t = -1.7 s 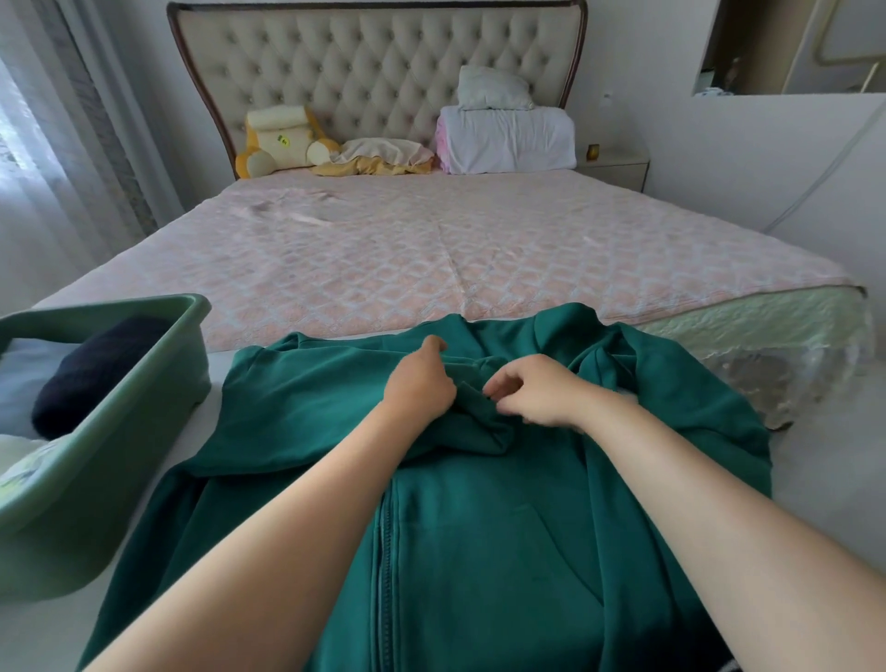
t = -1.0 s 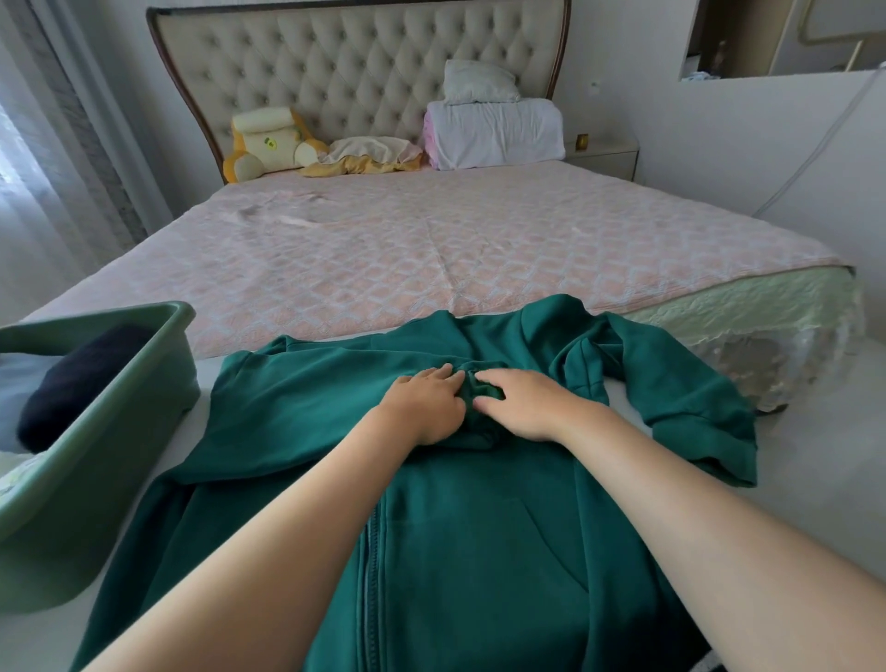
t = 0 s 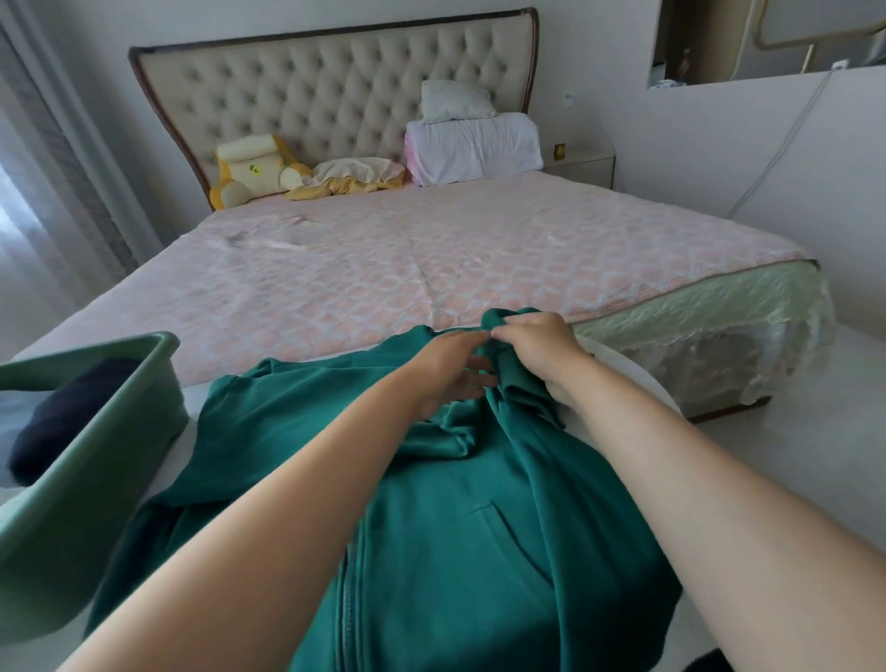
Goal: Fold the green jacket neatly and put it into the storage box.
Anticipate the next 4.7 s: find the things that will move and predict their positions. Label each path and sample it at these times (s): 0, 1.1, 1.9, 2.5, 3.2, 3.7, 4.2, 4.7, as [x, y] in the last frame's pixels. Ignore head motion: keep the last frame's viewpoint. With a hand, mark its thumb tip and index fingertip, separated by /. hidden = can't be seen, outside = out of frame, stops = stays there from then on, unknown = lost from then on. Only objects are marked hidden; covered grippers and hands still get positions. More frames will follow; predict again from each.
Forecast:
green zip-up jacket: [408, 492] [363, 493] [358, 501] [363, 503] [326, 490] [329, 492] [323, 491] [347, 488]
green plastic storage box: [62, 464] [62, 464] [62, 464] [62, 464] outside [7, 509] stops
left hand: [488, 331]/[497, 349] [302, 431]/[337, 399] [259, 412]/[293, 401] [306, 451]/[303, 420] [108, 391]/[140, 379] [182, 429]/[194, 410] [195, 372]/[225, 358] [251, 418]/[244, 396]
right hand: [496, 334]/[486, 336] [419, 405]/[384, 382] [462, 408]/[420, 417] [349, 437]/[355, 405] [151, 454]/[162, 452] [225, 395]/[213, 405] [207, 406]/[202, 390] [306, 390]/[299, 378]

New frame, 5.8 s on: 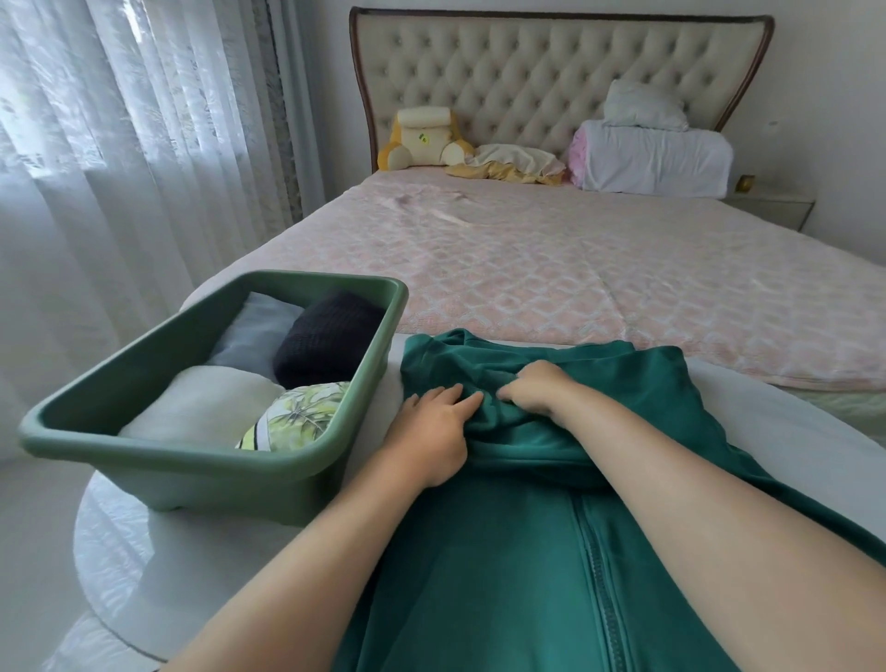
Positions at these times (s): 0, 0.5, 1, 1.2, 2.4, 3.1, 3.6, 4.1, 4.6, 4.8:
green zip-up jacket: [561, 492] [559, 496] [578, 480] [582, 463] [570, 460] [602, 457] [608, 456] [595, 452] [611, 451] [613, 450]
left hand: [453, 426]/[479, 385] [475, 424]/[485, 386] [542, 408]/[528, 374] [548, 390]/[532, 358] [503, 327]/[524, 301] [555, 348]/[548, 310] [586, 373]/[566, 339] [585, 376]/[582, 337] [593, 391]/[581, 360] [554, 356]/[565, 351]
right hand: [496, 393]/[512, 396] [529, 384]/[542, 356] [584, 387]/[598, 370] [584, 369]/[598, 354] [513, 391]/[496, 399] [573, 360]/[567, 344] [602, 368]/[593, 366] [534, 297]/[534, 302] [570, 325]/[563, 308] [575, 365]/[565, 351]

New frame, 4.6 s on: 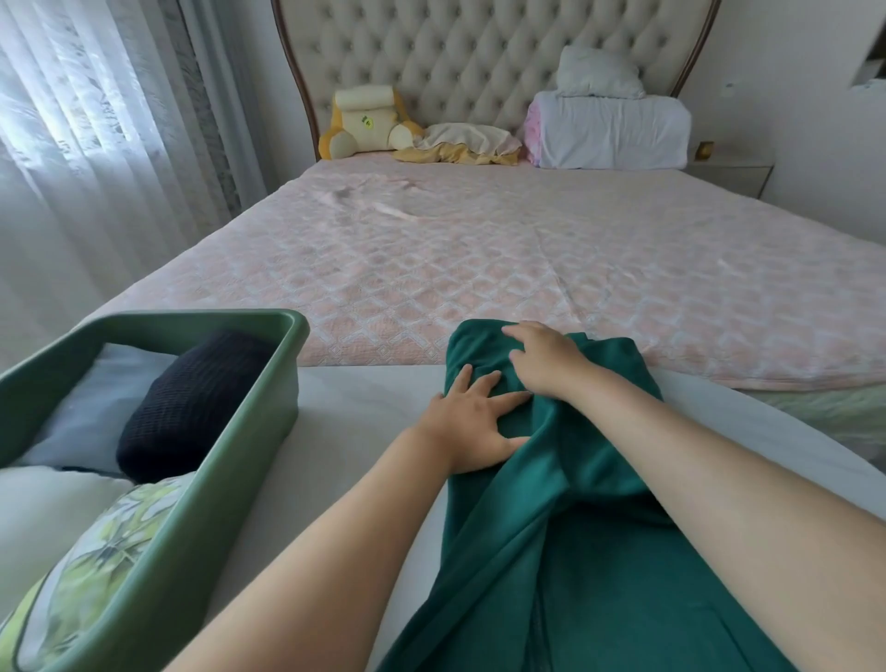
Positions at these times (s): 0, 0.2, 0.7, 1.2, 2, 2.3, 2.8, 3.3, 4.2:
green zip-up jacket: [568, 506] [570, 505] [543, 504] [495, 478] [518, 574] [516, 590] [546, 635] [535, 626] [512, 583]
left hand: [540, 440]/[528, 391] [493, 394]/[507, 384] [448, 370]/[463, 320] [420, 346]/[402, 322] [382, 536]/[352, 525] [326, 545]/[331, 548] [465, 633]/[494, 633] outside/[469, 592] [375, 452]/[368, 450]
right hand: [514, 347]/[507, 324] [521, 401]/[510, 379] [510, 421]/[490, 367] [464, 376]/[455, 350] outside/[417, 568] outside/[428, 586] [527, 598]/[523, 570] [512, 604]/[480, 500] [426, 432]/[412, 427]

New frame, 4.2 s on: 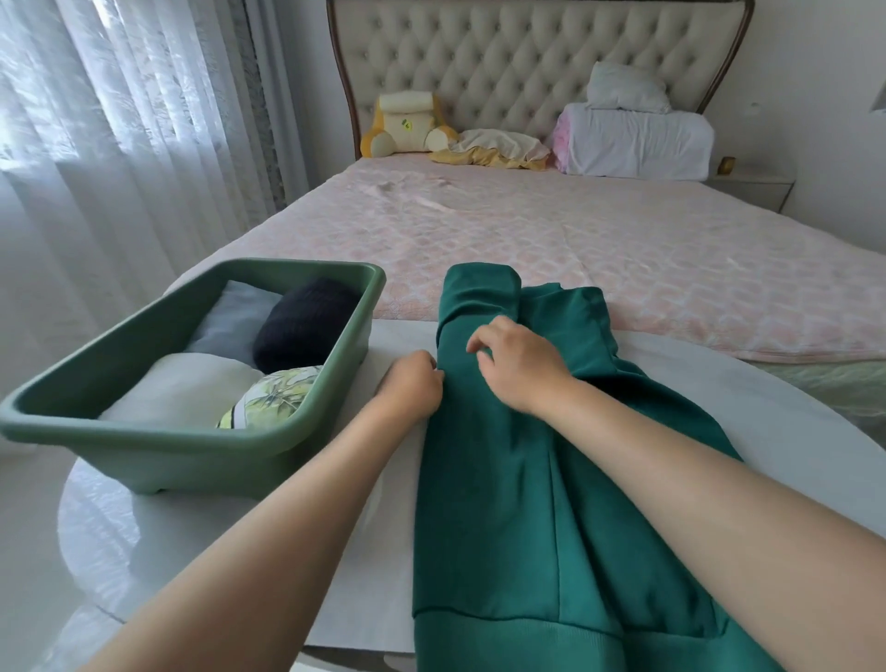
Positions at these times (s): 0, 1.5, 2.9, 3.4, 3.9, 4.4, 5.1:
green zip-up jacket: [540, 464] [536, 441] [540, 453] [539, 431] [546, 422] [505, 405] [486, 405]
left hand: [438, 367]/[430, 370] [471, 396]/[450, 401] [513, 346]/[511, 315] [532, 339]/[523, 332] [519, 328]/[486, 308] [447, 315]/[453, 330] [490, 292]/[488, 282]
right hand: [482, 348]/[469, 347] [452, 326]/[436, 318] [566, 372]/[558, 352] [590, 350]/[617, 359] [583, 314]/[579, 300] [507, 314]/[488, 296] [441, 359]/[479, 300]

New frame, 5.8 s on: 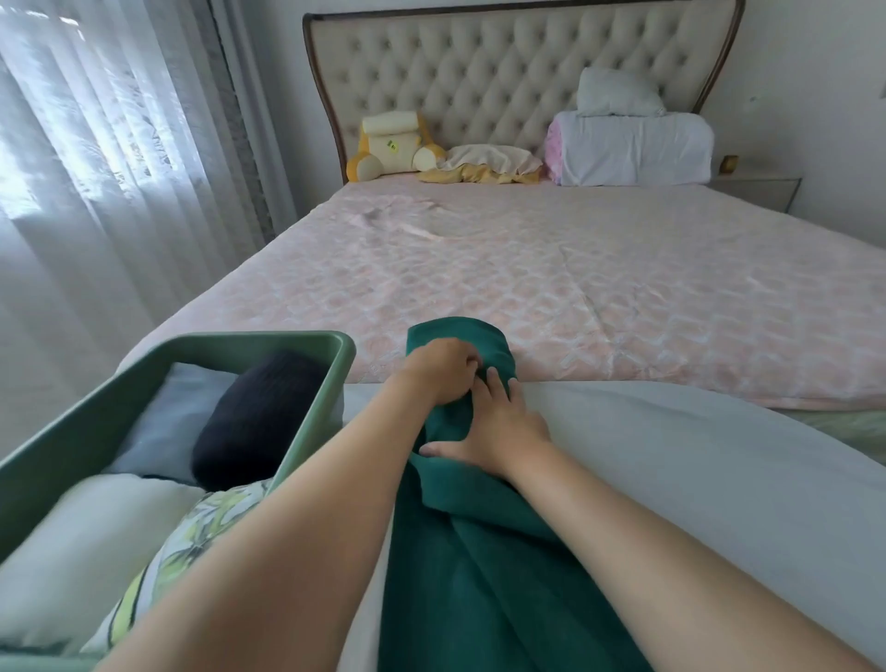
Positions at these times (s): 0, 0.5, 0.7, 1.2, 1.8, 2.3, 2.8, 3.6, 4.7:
green zip-up jacket: [471, 506] [506, 572] [521, 604] outside outside [503, 671] [490, 652] [486, 669] outside
left hand: [466, 359]/[474, 366] [508, 478]/[508, 454] [505, 560]/[515, 522] [483, 653]/[546, 613] outside outside outside outside outside
right hand: [419, 448]/[476, 372] [504, 533]/[519, 471] [561, 614]/[562, 544] outside [523, 658]/[482, 625] [580, 575]/[491, 510] [541, 494]/[514, 468] [492, 517]/[491, 448] outside

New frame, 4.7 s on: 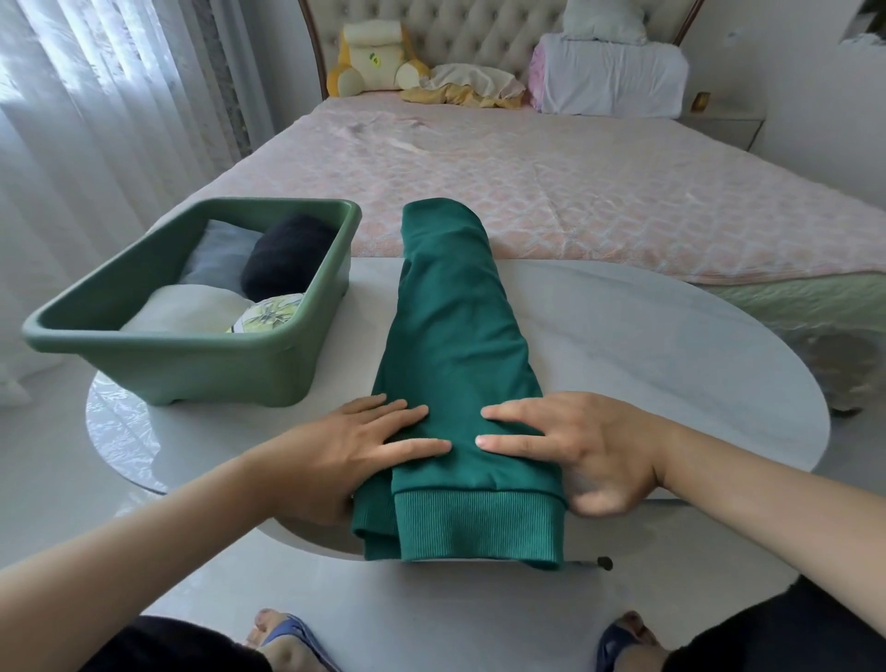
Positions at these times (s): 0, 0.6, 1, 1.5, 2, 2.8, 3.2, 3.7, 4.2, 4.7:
green zip-up jacket: [457, 374] [463, 337] [461, 342] [453, 343] [457, 329] [466, 323] [462, 326] [459, 320] [466, 333] [454, 322]
left hand: [385, 522]/[446, 439] [420, 312]/[415, 322] [461, 339]/[470, 317] [437, 370]/[441, 329] [418, 380]/[441, 345] [459, 261]/[465, 238] [468, 302]/[480, 283] [448, 382]/[461, 289] [430, 330]/[448, 280] [447, 235]/[460, 239]
right hand: [559, 490]/[481, 431] [522, 343]/[515, 337] [519, 335]/[534, 334] [479, 391]/[469, 323] [517, 433]/[486, 323] [504, 272]/[493, 301] [497, 289]/[505, 261] [494, 390]/[471, 292] [528, 313]/[496, 287] [484, 259]/[485, 276]

